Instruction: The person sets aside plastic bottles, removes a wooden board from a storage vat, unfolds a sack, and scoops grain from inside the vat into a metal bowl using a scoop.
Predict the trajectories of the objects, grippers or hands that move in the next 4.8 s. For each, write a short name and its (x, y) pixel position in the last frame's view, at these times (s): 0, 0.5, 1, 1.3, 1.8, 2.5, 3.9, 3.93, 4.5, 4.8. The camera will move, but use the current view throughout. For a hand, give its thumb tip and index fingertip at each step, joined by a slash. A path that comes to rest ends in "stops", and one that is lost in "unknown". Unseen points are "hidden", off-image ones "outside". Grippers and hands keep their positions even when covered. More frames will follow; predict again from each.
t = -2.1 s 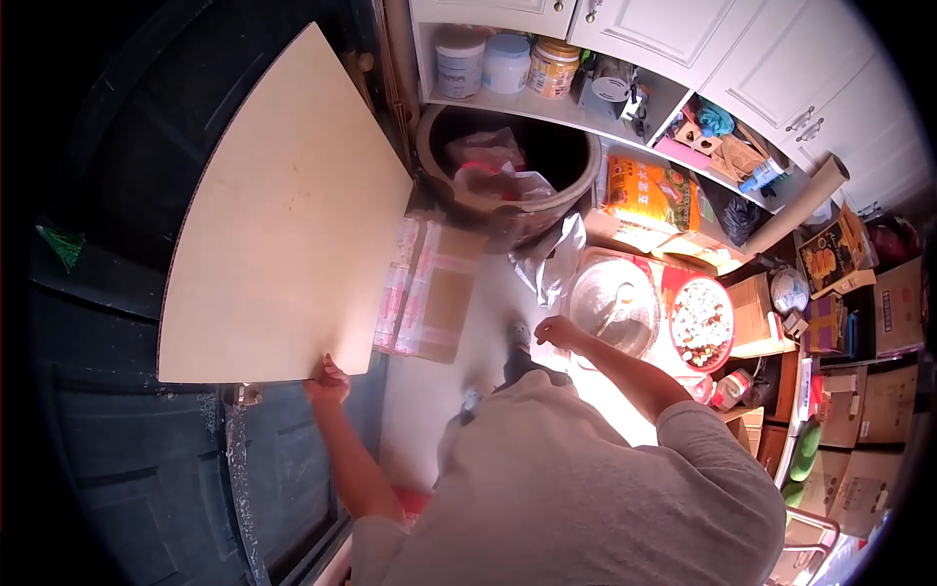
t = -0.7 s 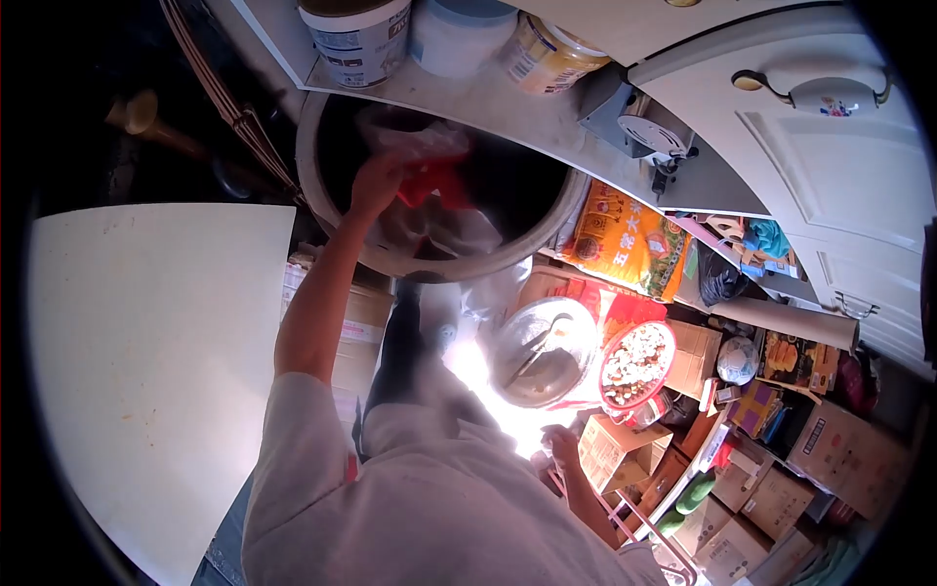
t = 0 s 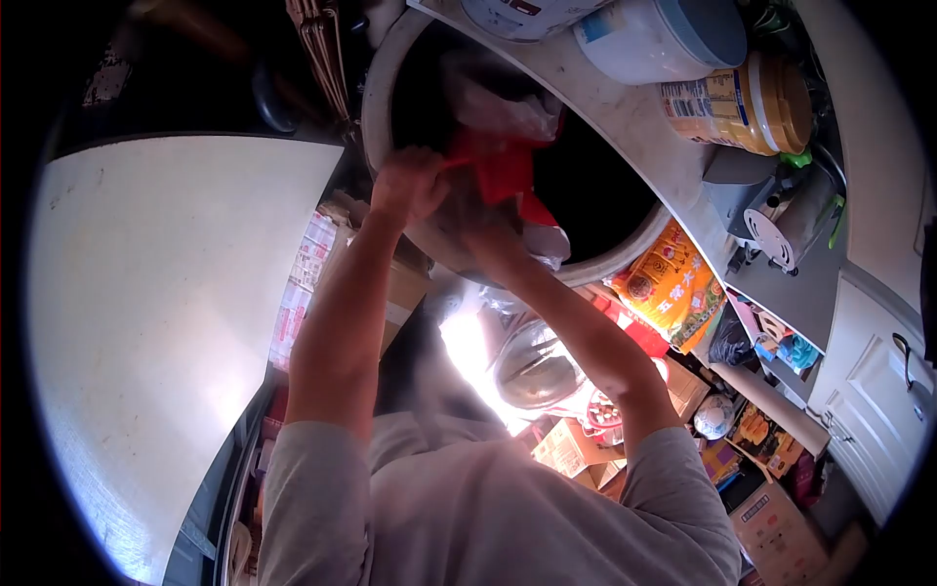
metal scoop with green handle: hidden hidden hidden hidden hidden (518, 211) (562, 362) (560, 361) (561, 366) (585, 368)
right hand: (477, 241)/(471, 233) (496, 219)/(497, 200) (496, 214)/(498, 196) (499, 191)/(503, 169) (489, 185)/(494, 177) (543, 225)/(542, 225) (566, 384)/(563, 379) (563, 381)/(560, 377) (549, 386)/(558, 381) (576, 397)/(574, 389)

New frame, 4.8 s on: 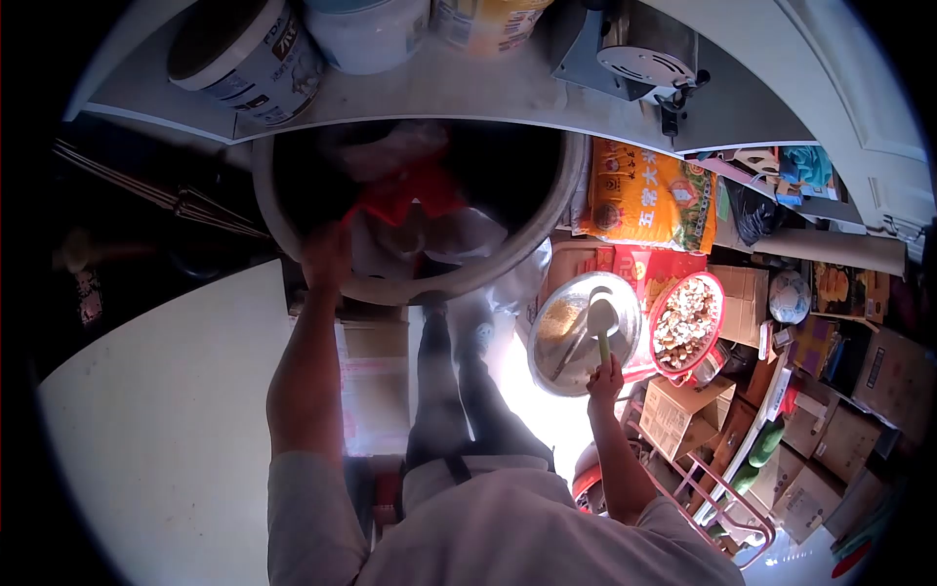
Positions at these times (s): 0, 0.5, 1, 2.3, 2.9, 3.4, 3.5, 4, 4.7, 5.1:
metal scoop with green handle: (602, 325) (610, 340) (600, 370) (619, 372) (606, 410) (601, 419) (604, 420) (595, 431) (589, 437) (599, 435)
red and white printed sack with plastic liner: (392, 151) (392, 151) (397, 156) (361, 284) (545, 386) (531, 434) (530, 444) (477, 427) (451, 462) (584, 582)
left hand: (346, 229)/(338, 233) (350, 186)/(337, 166) (374, 185)/(374, 176) (227, 448)/(227, 437) unknown
right hand: (607, 359)/(604, 351) (624, 378)/(619, 368) (613, 403)/(609, 400) (626, 403)/(620, 396) (607, 433)/(601, 426) (603, 438)/(597, 432) (604, 439)/(599, 433) (594, 453)/(589, 448) (587, 461)/(582, 454) (598, 459)/(590, 452)

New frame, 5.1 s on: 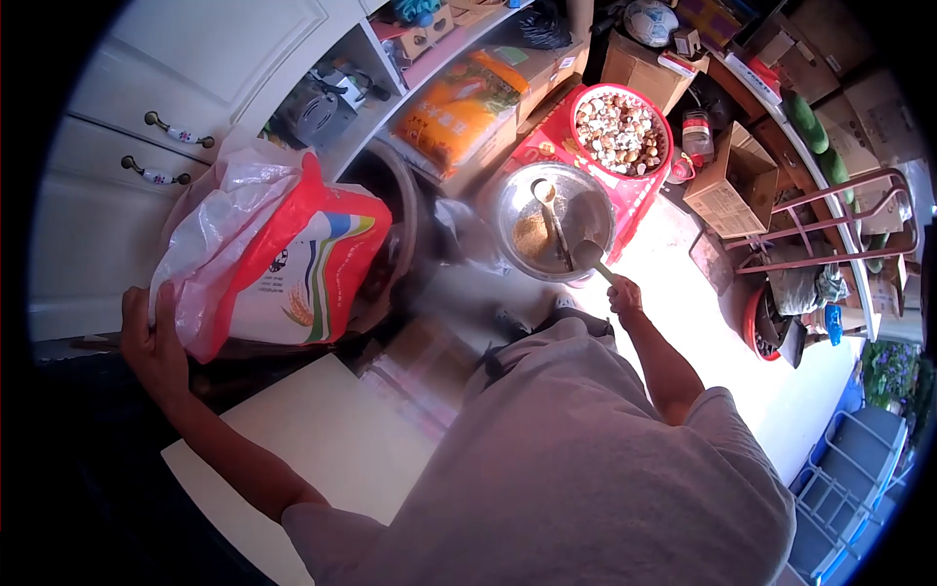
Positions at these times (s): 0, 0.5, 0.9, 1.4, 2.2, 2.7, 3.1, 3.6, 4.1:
metal scoop with green handle: (593, 259) (609, 232) (641, 208) (620, 213) hidden hidden hidden hidden hidden
red and white printed sack with plastic liner: (271, 256) (417, 196) (540, 191) (591, 186) (624, 244) (603, 231) (593, 219) (620, 223) (619, 218)
left hand: (162, 289)/(157, 300) (238, 221)/(220, 232) (482, 201)/(457, 193) (579, 196)/(563, 190) (655, 219)/(667, 204) (587, 218)/(588, 205) (520, 233)/(517, 225) (529, 246)/(529, 235) (558, 255)/(546, 239)
right hand: (615, 276)/(608, 278) (618, 253)/(620, 248) (649, 226)/(644, 230) (635, 235)/(640, 239) (652, 241)/(639, 242) (683, 233)/(676, 232) (715, 239)/(710, 232) (740, 249)/(736, 249) (714, 225)/(710, 231)

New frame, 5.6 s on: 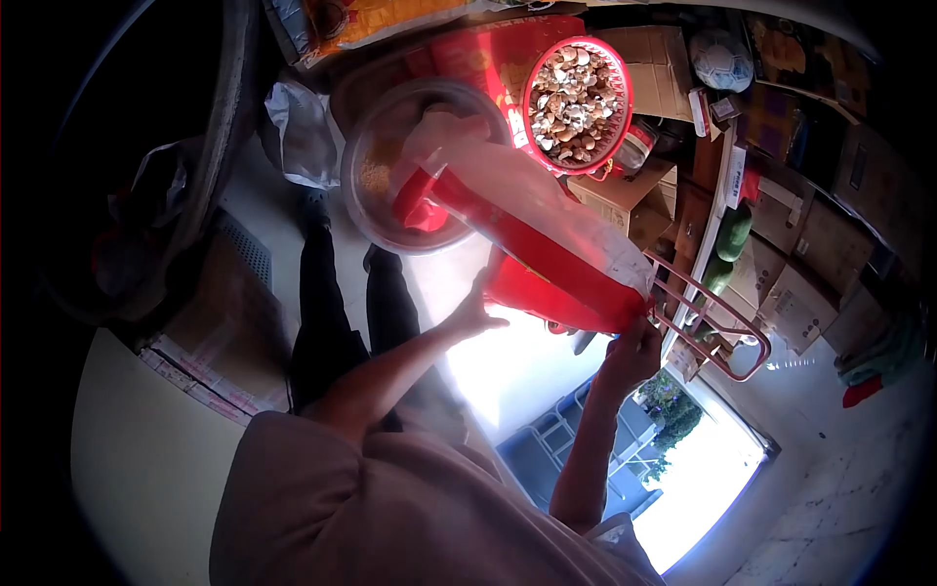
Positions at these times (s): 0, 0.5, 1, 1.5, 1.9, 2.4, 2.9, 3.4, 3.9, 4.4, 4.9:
red and white printed sack with plastic liner: (527, 234) (525, 235) (532, 256) (525, 281) (541, 238) (571, 287) (560, 288) (583, 308) (611, 312) (613, 307) (602, 298)
left hand: (506, 321)/(491, 264) (520, 298)/(516, 296) (555, 344)/(546, 334) (581, 352)/(565, 341) (579, 331)/(571, 315) (591, 322)/(586, 309) (564, 325)/(532, 319) (587, 353)/(600, 351) (614, 342)/(624, 343) (612, 336)/(622, 335) (629, 335)/(633, 331)
right hand: (644, 316)/(630, 323) (646, 315)/(640, 318) (645, 256)/(639, 262) (594, 235)/(589, 226) (592, 346)/(587, 337) (571, 353)/(577, 337) (581, 338)/(574, 328) (576, 332)/(573, 318) (576, 327)/(579, 322) (587, 325)/(589, 320) (573, 295)/(573, 290)

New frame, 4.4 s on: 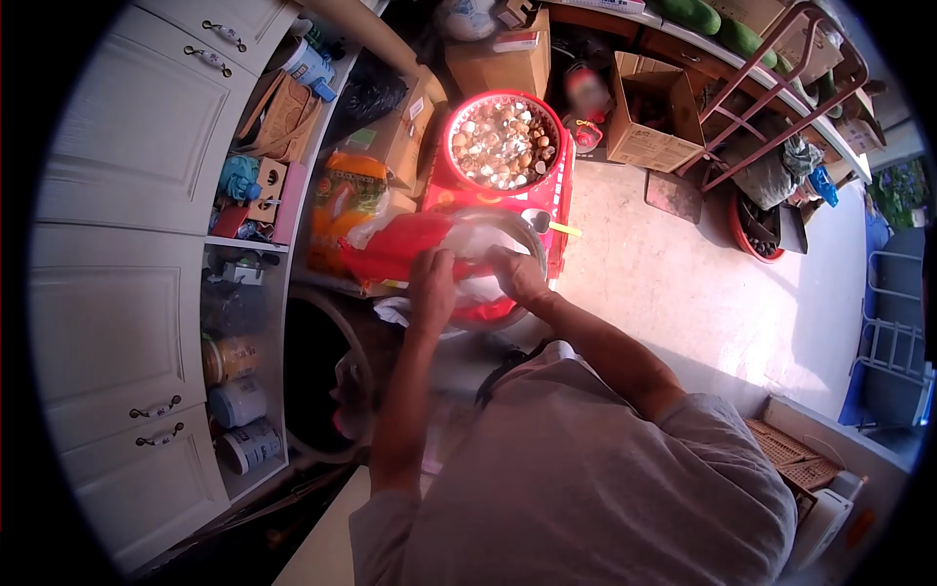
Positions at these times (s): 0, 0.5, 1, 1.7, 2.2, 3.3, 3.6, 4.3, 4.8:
red and white printed sack with plastic liner: (427, 256) (438, 254) (442, 250) (428, 256) (421, 265) (424, 274) (433, 275) (418, 285) (442, 272)
left hand: (447, 263)/(449, 257) (449, 253)/(448, 249) (474, 247)/(475, 245) (453, 263)/(456, 258) (441, 267)/(441, 264) (399, 260)/(379, 252) (359, 254)/(359, 255) (343, 271)/(352, 270) (386, 270)/(382, 260)
right hand: (490, 263)/(493, 259) (489, 256)/(492, 253) (505, 250)/(499, 243) (484, 274)/(477, 257) (470, 276)/(477, 265) (498, 275)/(499, 264) (518, 270)/(519, 260) (514, 284)/(518, 276) (553, 273)/(555, 268)

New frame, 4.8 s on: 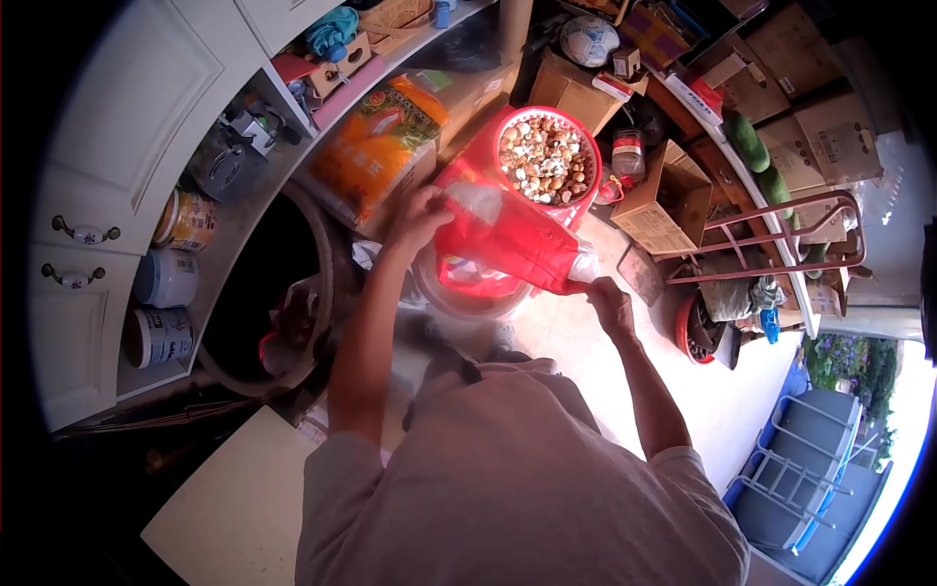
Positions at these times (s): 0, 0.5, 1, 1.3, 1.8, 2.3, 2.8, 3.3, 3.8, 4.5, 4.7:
red and white printed sack with plastic liner: (501, 243) (524, 243) (515, 240) (517, 241) (517, 242) (494, 243) (501, 250) (508, 246) (505, 250) (496, 243) (500, 243)
left hand: (452, 213)/(450, 200) (478, 206)/(478, 195) (456, 209)/(459, 201) (464, 204)/(460, 200) (475, 206)/(469, 204) (453, 221)/(449, 222) (479, 227)/(478, 210) (491, 224)/(496, 216) (483, 239)/(481, 231) (462, 220)/(456, 220) (465, 235)/(463, 231)
right hand: (591, 292)/(593, 289) (617, 289)/(618, 290) (608, 275)/(610, 274) (605, 283)/(608, 286) (553, 248)/(556, 240) (545, 235)/(544, 232) (545, 250)/(540, 246) (555, 240)/(548, 234) (545, 244)/(539, 239) (544, 238)/(538, 233) (555, 237)/(549, 234)

